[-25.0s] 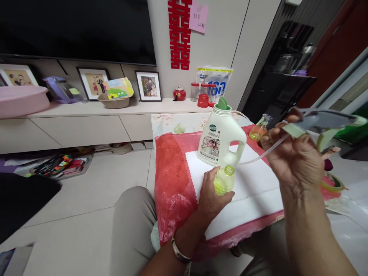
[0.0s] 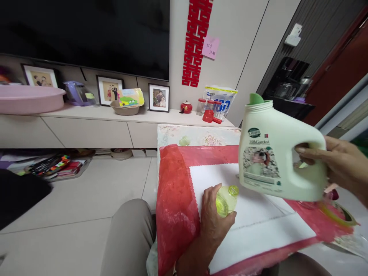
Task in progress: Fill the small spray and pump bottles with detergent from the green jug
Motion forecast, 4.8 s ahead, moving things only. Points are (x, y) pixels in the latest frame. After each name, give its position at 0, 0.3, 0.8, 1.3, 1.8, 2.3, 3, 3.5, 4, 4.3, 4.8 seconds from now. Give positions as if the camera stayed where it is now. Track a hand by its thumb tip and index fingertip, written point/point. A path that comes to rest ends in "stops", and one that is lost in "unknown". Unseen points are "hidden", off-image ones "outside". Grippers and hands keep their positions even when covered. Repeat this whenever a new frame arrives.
pale green detergent jug: hidden (235, 143) (216, 148) stops
gray and green trigger spray head: hidden (247, 178) (247, 178) (247, 178) (246, 179) (248, 182) (297, 165) (348, 171) (302, 173) (265, 181) (250, 189)

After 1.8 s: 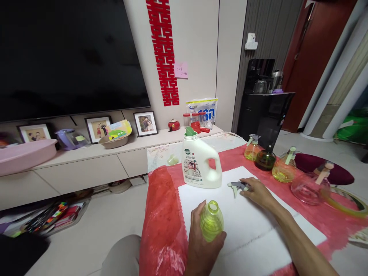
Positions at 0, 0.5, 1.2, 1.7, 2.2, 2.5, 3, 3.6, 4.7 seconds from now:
gray and green trigger spray head: (239, 186) (241, 189) (269, 164) (297, 167) (255, 178) (235, 192) (225, 203) (222, 208) (212, 204)
right hand: (242, 191)/(239, 181) (247, 191)/(245, 187) (262, 170)/(257, 165) (276, 168)/(276, 158) (242, 183)/(239, 170) (225, 198)/(220, 183) (216, 213)/(211, 196) (213, 215)/(208, 201) (221, 217)/(208, 204)

